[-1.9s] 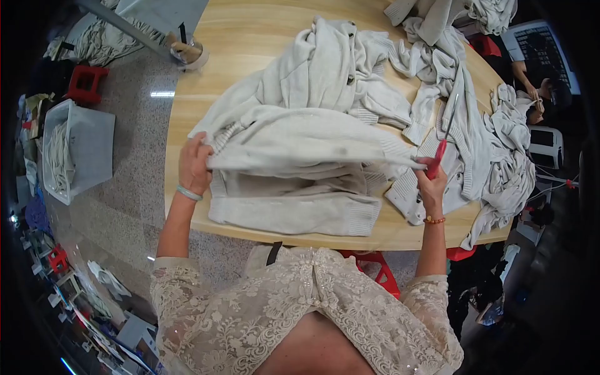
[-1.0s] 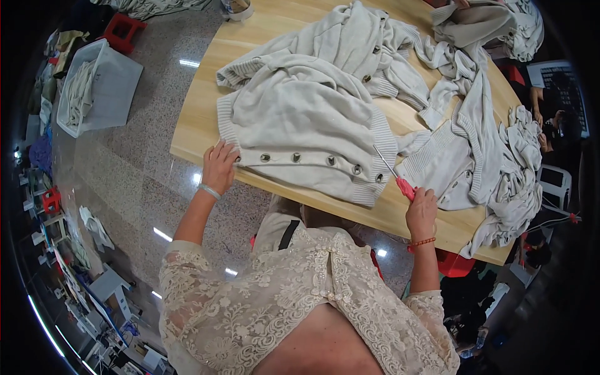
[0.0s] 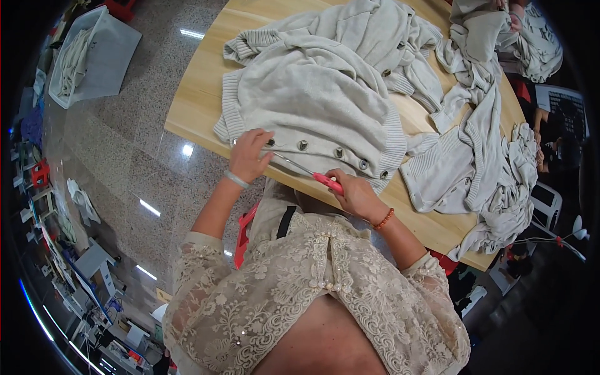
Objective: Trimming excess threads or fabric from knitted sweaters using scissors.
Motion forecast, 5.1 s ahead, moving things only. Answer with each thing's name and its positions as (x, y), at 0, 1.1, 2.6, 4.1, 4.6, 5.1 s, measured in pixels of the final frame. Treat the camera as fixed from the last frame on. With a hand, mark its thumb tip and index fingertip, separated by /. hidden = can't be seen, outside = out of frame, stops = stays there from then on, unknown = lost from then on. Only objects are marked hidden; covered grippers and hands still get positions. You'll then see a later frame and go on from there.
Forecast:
red-handled tool with long metal tip: (322, 179) (307, 176) (360, 201) (392, 219) (409, 211) (387, 105)
cream buttoned knit cardigan: (309, 105) (307, 114) (309, 107) (298, 104) (295, 110) (302, 130)
cream buttoned knit cardigan: (367, 34) (367, 34) (367, 34) (367, 34) (367, 34) (355, 36)
left hand: (269, 150)/(271, 137) (269, 151)/(269, 143) (332, 158)/(332, 144) (373, 174)/(380, 166) (374, 186)/(380, 174) (255, 58)/(253, 32)
right hand: (331, 190)/(331, 175) (317, 194)/(325, 182) (359, 214)/(365, 207) (388, 230)/(394, 229) (402, 218)/(406, 215) (373, 123)/(384, 121)

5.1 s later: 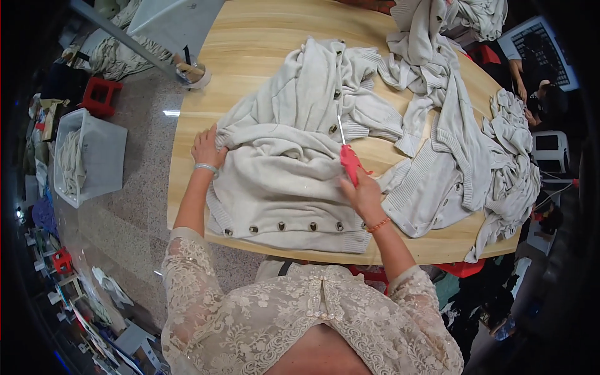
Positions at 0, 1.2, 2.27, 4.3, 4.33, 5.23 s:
red-handled tool with long metal tip: (348, 157) (342, 188) (470, 174) (396, 210) (396, 216) (411, 227)
cream buttoned knit cardigan: (305, 94) (289, 74) (359, 142) (292, 173) (294, 175) (292, 167)
cream buttoned knit cardigan: hidden (231, 58) (260, 75) stops
left hand: (224, 148)/(214, 125) (250, 119)/(241, 85) (334, 166)/(344, 151) (245, 239)/(243, 235) (237, 246)/(235, 242) (357, 233)/(366, 213)
right hand: (340, 180)/(351, 172) (340, 212)/(348, 197) (426, 212)/(441, 198) (393, 226)/(399, 222) (393, 235)/(399, 231) (411, 235)/(415, 224)

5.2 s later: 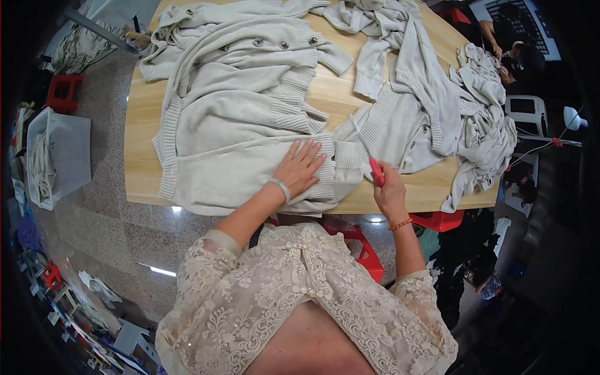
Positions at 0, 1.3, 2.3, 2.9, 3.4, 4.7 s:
red-handled tool with long metal tip: (375, 168) (336, 165) (273, 182) (224, 188) (288, 130) (321, 51)
cream buttoned knit cardigan: (246, 122) (247, 124) (247, 124) (247, 124) (248, 124) (254, 108)
left hand: (316, 179)/(324, 156) (327, 176)/(330, 153) (209, 176)/(195, 157) (176, 172)/(169, 160) (198, 89)/(183, 73) (128, 172)/(128, 167)
right hand: (377, 177)/(379, 164) (337, 180)/(344, 173) (282, 196)/(288, 186) (236, 196)/(245, 188) (283, 145)/(294, 146) (325, 78)/(327, 68)

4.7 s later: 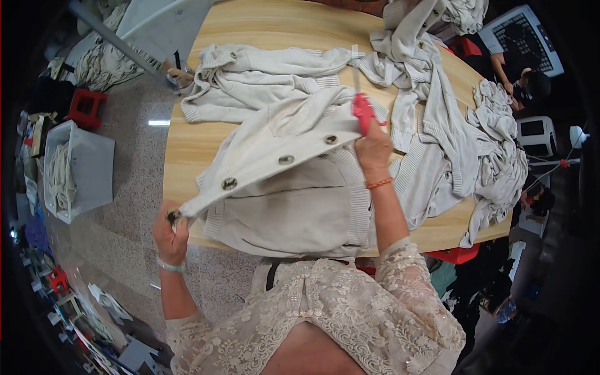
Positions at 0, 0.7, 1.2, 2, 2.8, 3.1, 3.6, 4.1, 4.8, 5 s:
red-handled tool with long metal tip: (362, 109) (356, 233) (293, 246) (313, 251) (340, 253) (346, 258) (359, 260) (367, 261) (390, 259) (395, 262)
cream buttoned knit cardigan: (291, 155) (283, 169) (285, 167) (286, 169) (284, 169) (291, 168) (294, 170) (303, 176) (296, 176) (290, 173)
left hand: (181, 219)/(180, 214) (240, 233)/(231, 224) (241, 230)/(237, 227) (268, 233)/(265, 228) (290, 235)/(290, 226) (302, 234)/(301, 227) (316, 229)/(319, 222) (327, 227)/(328, 218) (364, 220)/(367, 212) (363, 220)/(365, 215)
right hand: (365, 135)/(367, 126) (367, 241)/(363, 223) (304, 256)/(308, 244) (320, 264)/(322, 250) (343, 267)/(349, 257) (350, 269)/(356, 261) (362, 273)/(367, 263) (368, 272)/(373, 266) (389, 268)/(393, 263) (392, 272)/(396, 265)

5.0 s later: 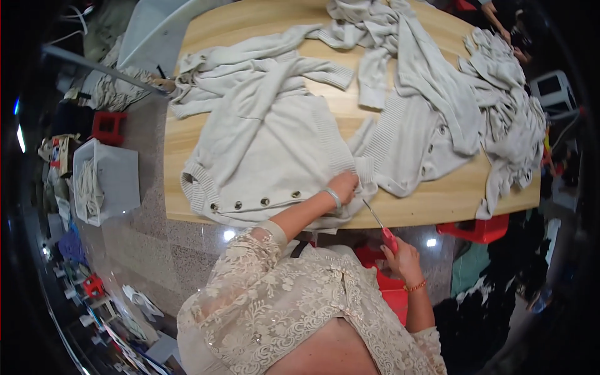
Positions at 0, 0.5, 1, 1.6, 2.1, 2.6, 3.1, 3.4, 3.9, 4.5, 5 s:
red-handled tool with long metal tip: (388, 236) (372, 211) (335, 179) (267, 85) (307, 33) (489, 44) (357, 176) (369, 170) (378, 179) (392, 189) (332, 201)
cream buttoned knit cardigan: (220, 75) (220, 75) (234, 82) (228, 67) (225, 42) (247, 44) (266, 146) (262, 144) (264, 148) (268, 137) (264, 132)
left hand: (352, 192)/(354, 186) (261, 123)/(260, 118) (192, 110)/(172, 105) (151, 42)/(162, 34) (100, 27)/(107, 15) (93, 77)/(98, 63) (222, 202)/(219, 196) (212, 204)/(209, 198) (197, 215)/(196, 214) (338, 197)/(341, 173) (348, 194)/(352, 172)
right hand: (383, 248)/(390, 240) (370, 221)/(377, 218) (333, 190)/(337, 182) (250, 116)/(261, 92) (296, 54)/(302, 46) (471, 73)/(467, 47) (362, 199)/(363, 181) (375, 196)/(376, 175) (377, 197)/(386, 192) (402, 199)/(401, 189) (342, 211)/(343, 201)

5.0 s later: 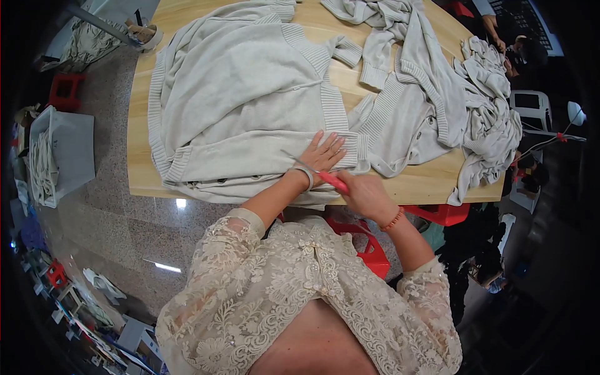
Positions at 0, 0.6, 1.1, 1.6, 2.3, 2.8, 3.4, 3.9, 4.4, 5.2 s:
red-handled tool with long metal tip: (329, 178) (391, 193) (273, 178) (319, 82) (344, 40) (322, 76) (371, 147) (273, 186) (293, 183) (311, 195)
cream buttoned knit cardigan: (246, 98) (246, 98) (246, 98) (246, 98) (254, 101) (250, 113) (262, 103) (264, 95) (262, 94) (255, 97)
left hand: (337, 171)/(344, 149) (331, 172)/(328, 143) (209, 157)/(202, 140) (159, 82)/(155, 81) (211, 170)/(223, 162) (216, 187)/(222, 171) (201, 185)/(202, 172) (204, 178)/(201, 172) (237, 167)/(231, 156) (265, 165)/(262, 157)
right hand: (339, 190)/(341, 180) (390, 207)/(393, 199) (288, 188)/(288, 177) (312, 94)/(330, 105) (328, 51)/(335, 60) (304, 101)/(327, 95) (372, 160)/(383, 159) (289, 197)/(288, 187) (300, 197)/(305, 186) (316, 211)/(324, 203)

